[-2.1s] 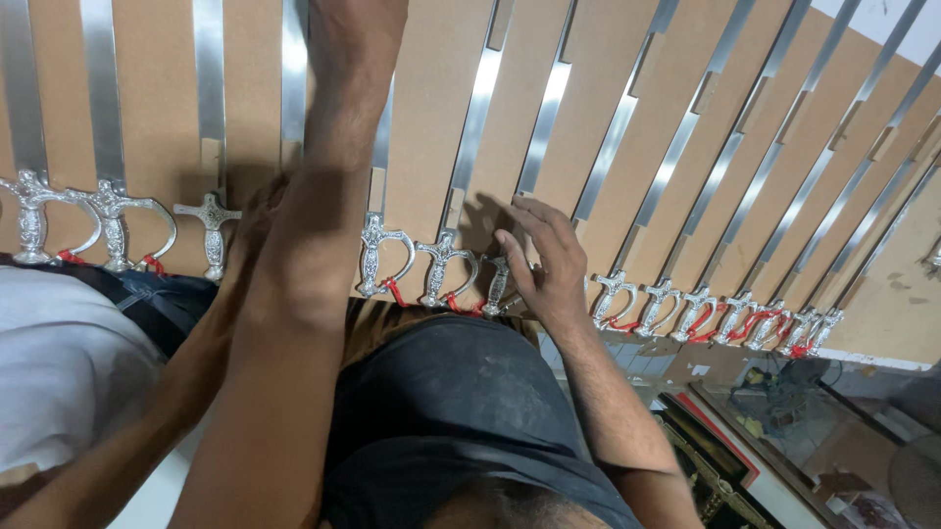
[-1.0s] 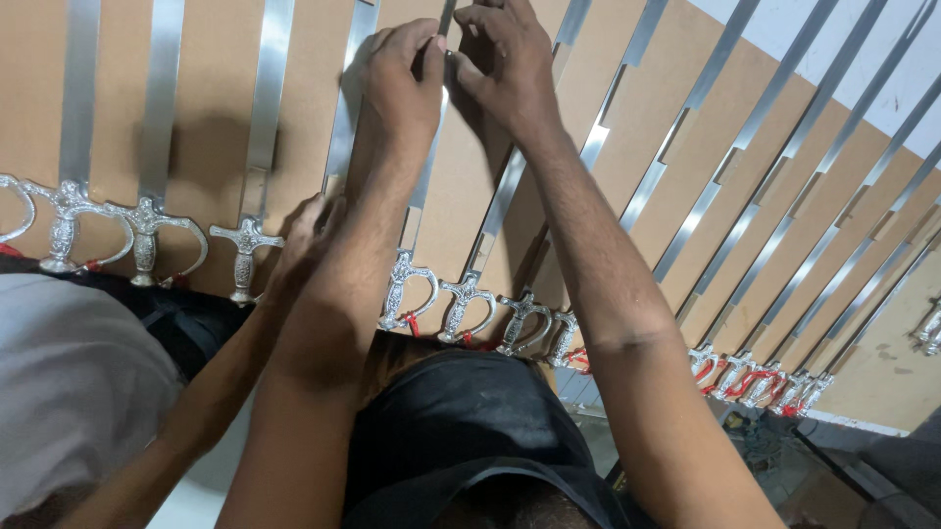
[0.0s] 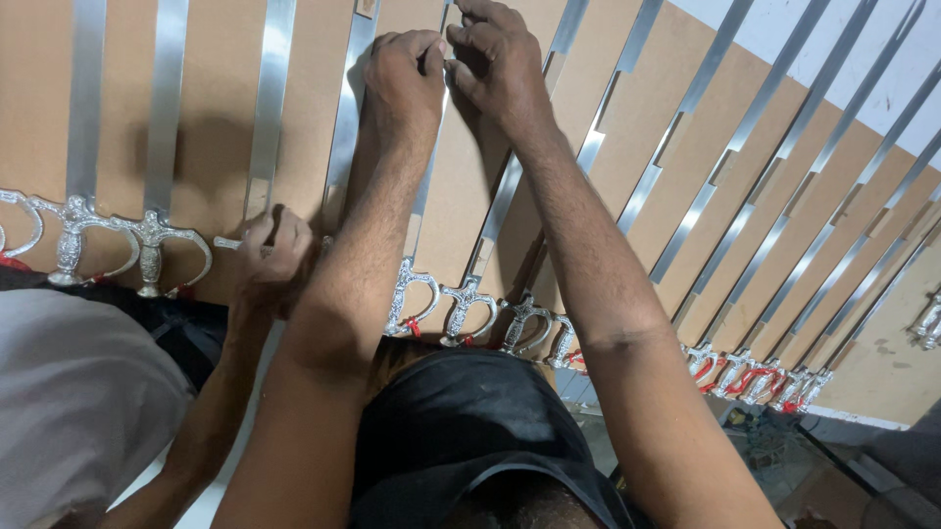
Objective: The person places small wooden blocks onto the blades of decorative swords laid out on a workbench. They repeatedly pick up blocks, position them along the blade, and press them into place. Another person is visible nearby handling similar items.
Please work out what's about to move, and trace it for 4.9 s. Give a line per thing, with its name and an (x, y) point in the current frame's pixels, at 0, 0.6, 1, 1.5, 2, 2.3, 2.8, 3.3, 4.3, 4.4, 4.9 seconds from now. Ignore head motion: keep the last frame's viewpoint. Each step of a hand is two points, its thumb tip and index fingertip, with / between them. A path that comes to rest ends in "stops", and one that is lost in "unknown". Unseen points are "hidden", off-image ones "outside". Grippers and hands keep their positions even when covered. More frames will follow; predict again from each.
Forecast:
small wooden block: (445, 47) (453, 30) (503, 9) (577, 71) (577, 71) hidden hidden hidden hidden hidden hidden
left hand: (437, 43)/(434, 43) (441, 20)/(439, 23) (488, 11)/(473, 0) (586, 356)/(580, 347) (695, 438)/(702, 426) (706, 433)/(721, 421) (752, 441)/(754, 430) (826, 446)/(830, 436) (896, 441)/(900, 427) (895, 442)/(897, 429) (832, 453)/(823, 443)
right hand: (448, 64)/(454, 28) (455, 69)/outside (594, 303)/(625, 285) (688, 410)/(706, 404) (763, 486)/(777, 482) (766, 507)/(781, 503) (787, 514)/(801, 510) (850, 489)/(866, 484) outside outside outside

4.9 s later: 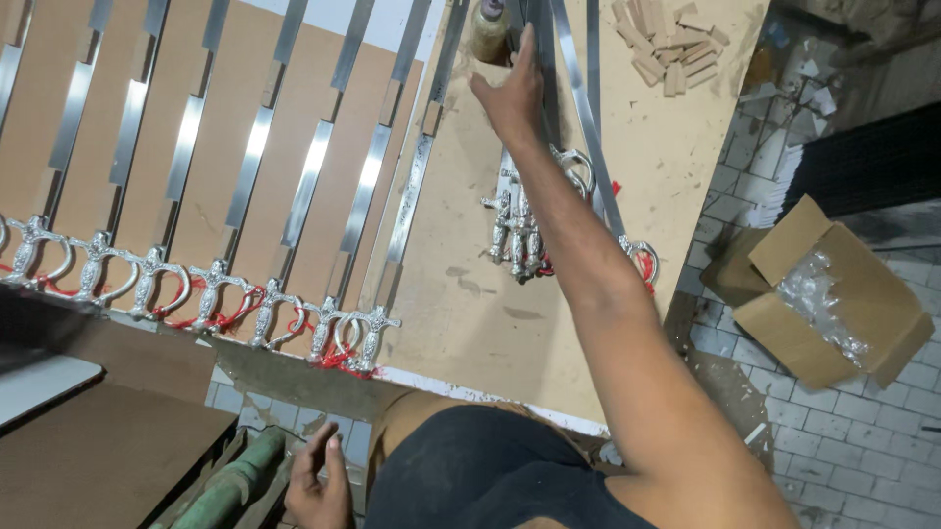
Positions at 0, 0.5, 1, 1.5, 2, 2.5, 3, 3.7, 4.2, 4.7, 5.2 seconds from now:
glue bottle with purple nozzle: (490, 32) (626, 36) (666, 139) stops
silver sword with red tassel: (582, 125) (582, 125) (582, 125) (597, 139) (621, 153) (468, 256) (444, 256) (433, 212) (440, 202) stops
silver sword with red tassel: (595, 125) (595, 125) (595, 125) (609, 141) (611, 177) stops
silver sword with red tassel: hidden hidden hidden hidden hidden hidden hidden hidden (556, 82) (544, 160) (493, 238)
bunch of silver swords: (526, 184) (526, 184) (526, 184) (542, 164) (566, 147) (551, 159) stops
left hand: (334, 441)/(328, 426) (340, 443)/(335, 431) (438, 298)/(427, 276) (541, 251)/(518, 174) (558, 229)/(532, 162) (431, 384)/(436, 361) (403, 406)/(401, 385) (392, 378)/(386, 363) (390, 385)/(362, 376) (387, 388)/(365, 373) (470, 395)/(463, 371)
right hand: (472, 82)/(529, 28) (598, 55)/(630, 45) (615, 211)/(659, 186) (588, 254)/(620, 222) (629, 249)/(651, 231) (464, 348)/(477, 329) (436, 346)/(444, 317) (450, 307)/(454, 288) (542, 109)/(568, 93) (530, 199)/(538, 201) (497, 320)/(503, 296)

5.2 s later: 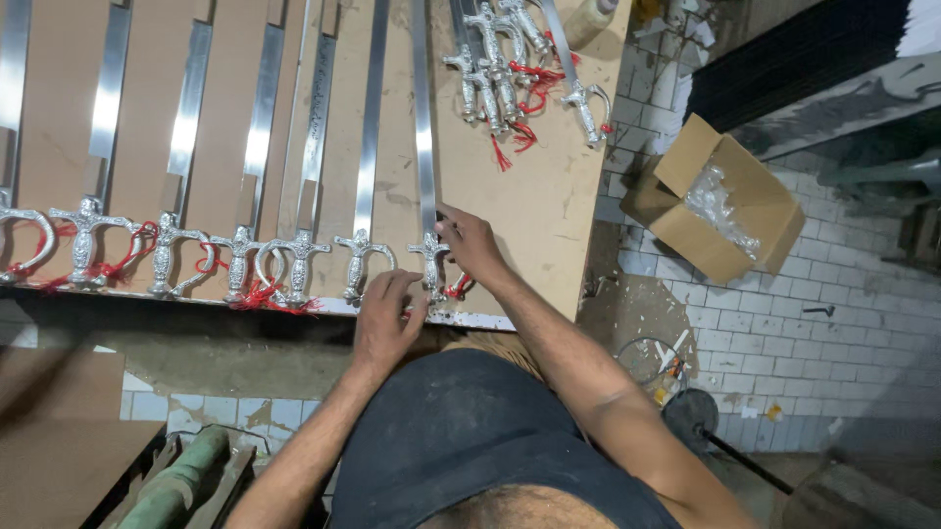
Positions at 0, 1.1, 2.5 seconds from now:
silver sword with red tassel: (423, 147) (337, 131) (461, 28)
bunch of silver swords: (490, 51) (490, 51) outside
left hand: (425, 298)/(414, 274) (407, 272)/(365, 256) outside
right hand: (441, 230)/(443, 207) (547, 185)/(548, 154) outside

